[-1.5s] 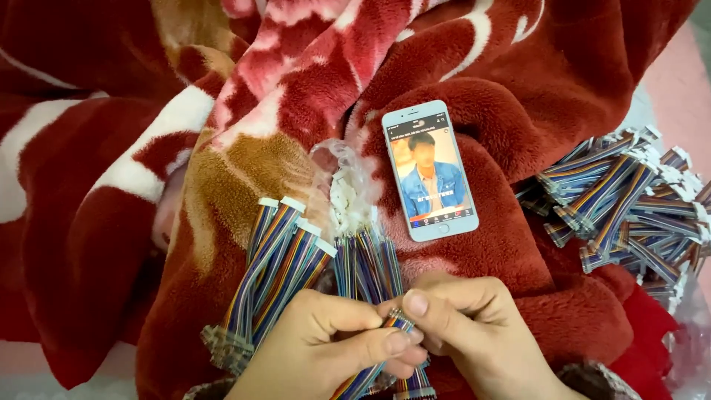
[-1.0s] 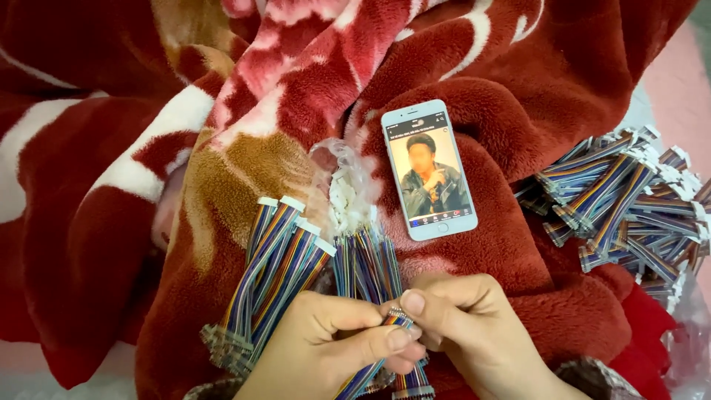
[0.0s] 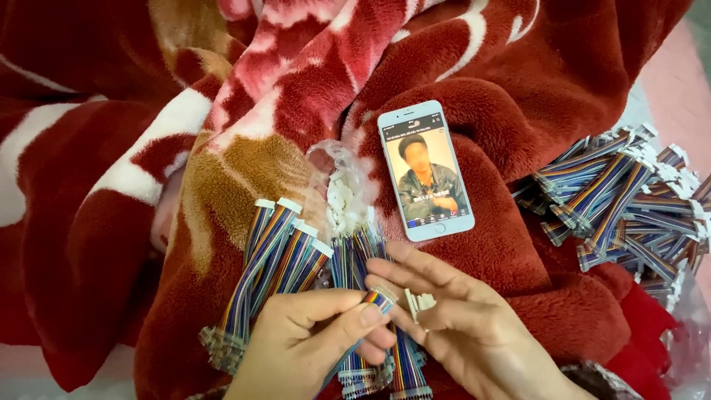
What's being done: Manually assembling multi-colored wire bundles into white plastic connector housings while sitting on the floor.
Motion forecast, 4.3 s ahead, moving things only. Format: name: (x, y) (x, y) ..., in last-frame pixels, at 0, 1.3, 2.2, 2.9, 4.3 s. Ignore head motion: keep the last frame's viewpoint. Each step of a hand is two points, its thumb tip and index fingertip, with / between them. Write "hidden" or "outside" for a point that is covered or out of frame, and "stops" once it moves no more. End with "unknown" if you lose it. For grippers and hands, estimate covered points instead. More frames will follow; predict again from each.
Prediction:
rainbow ribbon wire bundle: (350, 336) (375, 370) (349, 366) (351, 354) (342, 348)
white plastic connector housing: (418, 303) (388, 335) (406, 329) (403, 332) (387, 326)
left hand: (373, 317)/(390, 328) (388, 372)/(393, 392) (383, 361)/(383, 383) (376, 357)/(374, 373) (359, 354)/(361, 375)
right hand: (431, 326)/(389, 252) (403, 348)/(392, 342) (424, 340)/(403, 327) (416, 334)/(400, 323) (395, 335)/(387, 331)

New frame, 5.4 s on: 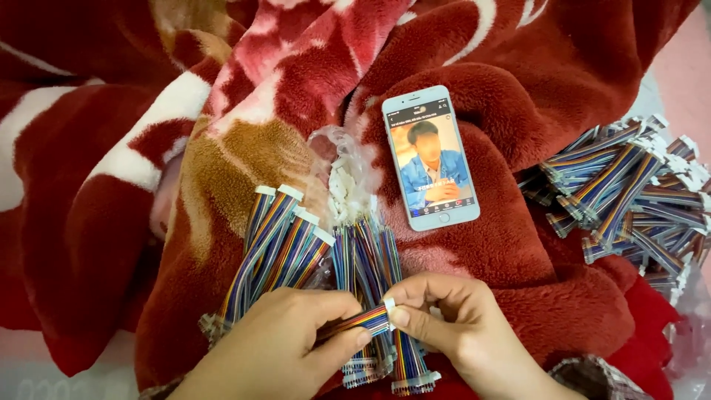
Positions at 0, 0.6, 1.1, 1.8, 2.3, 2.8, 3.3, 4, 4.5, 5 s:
rainbow ribbon wire bundle: (342, 330) (343, 324) (305, 297) (254, 257) stops
white plastic connector housing: (390, 311) (387, 301) (349, 260) (301, 194) stops
rainbow ribbon wire bundle: hidden hidden (391, 300) (391, 300) (373, 290) (395, 275) (334, 275) (346, 260) (352, 263) (322, 305)
left hand: (360, 340)/(350, 345) (361, 335)/(353, 334) (320, 296)/(335, 278) (369, 363)/(380, 341) (386, 384)/(400, 372) (405, 378)/(433, 334) (365, 293)/(387, 310) (396, 325)/(414, 315) (393, 314)/(411, 313) (314, 261)/(338, 262)
right hand: (395, 318)/(388, 315) (392, 310)/(385, 305) (407, 306)/(395, 293) (413, 384)/(453, 382) (425, 358)/(411, 380) (403, 383)/(370, 373) (399, 373)/(431, 399) (399, 357)/(407, 380) (405, 366)/(423, 391) (402, 380)/(384, 386)

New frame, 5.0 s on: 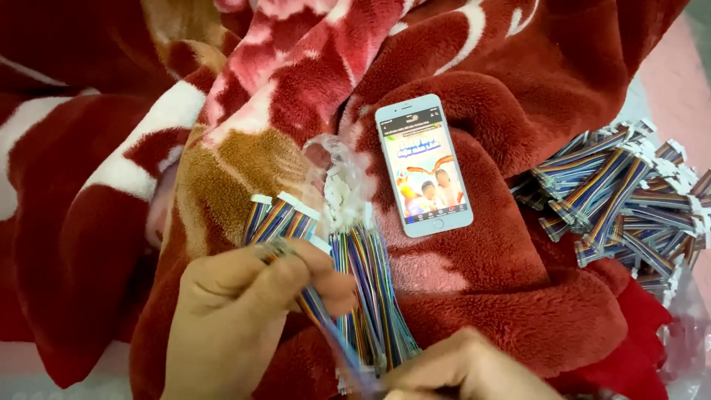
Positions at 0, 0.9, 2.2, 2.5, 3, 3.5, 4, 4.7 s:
rainbow ribbon wire bundle: (320, 317) (378, 366) (378, 366) (377, 367) (334, 339) (362, 366) (362, 363) (355, 378)
white plastic connector housing: hidden hidden hidden hidden (434, 303) (421, 302) (397, 305) (406, 342)
left hand: (312, 273)/(335, 274) (400, 345)/(409, 358) (402, 343)/(411, 357) (404, 340)/(412, 355) (350, 301)/(371, 306) (387, 360)/(387, 386) (383, 357)/(387, 382) (381, 376)/outside
right hand: (401, 391)/(383, 397) (424, 326)/(403, 325) (408, 308)/(399, 325) (406, 315)/(396, 324) (440, 304)/(397, 247) (436, 328)/(402, 270) (418, 308)/(388, 302) (420, 355)/(401, 341)

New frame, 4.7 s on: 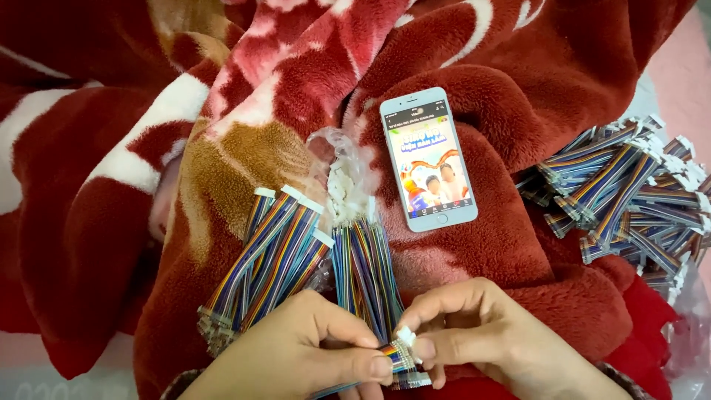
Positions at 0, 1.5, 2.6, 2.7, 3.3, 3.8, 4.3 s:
rainbow ribbon wire bundle: (355, 374) (355, 352) (347, 354) (348, 355) (349, 334) (349, 336) (353, 339)
white plastic connector housing: (408, 339) (399, 330) (387, 328) (387, 328) (390, 315) stops
left hand: (382, 373)/(374, 397) (377, 356)/(369, 374) (366, 342)/(356, 367) (366, 344)/(357, 370) (363, 345)/(354, 349) (366, 351)/(354, 353) (369, 351)/(366, 348)
right hand: (422, 352)/(402, 339) (405, 335)/(394, 329) (391, 338)/(389, 333) (392, 338)/(388, 332) (397, 325)/(390, 319) stops

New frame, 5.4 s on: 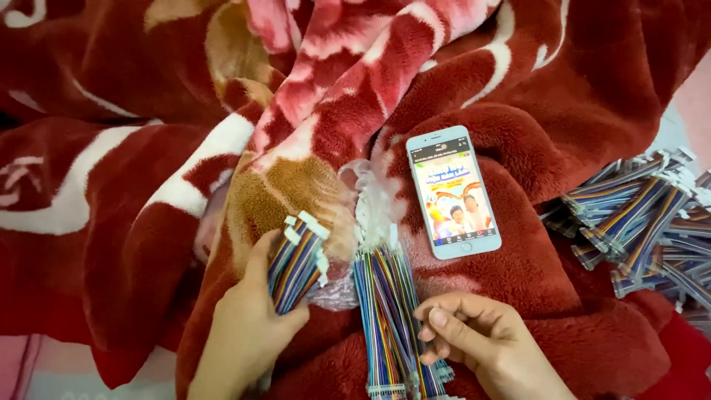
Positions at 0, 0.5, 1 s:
bunch of rainbow cables with white connectors: (286, 278) (163, 287) (387, 268)
left hand: (298, 312)/(274, 235) (225, 292)/(184, 247) (388, 210)/(365, 232)
right hand: (439, 317)/(420, 315) (440, 305)/(424, 307) (407, 290)/(392, 247)

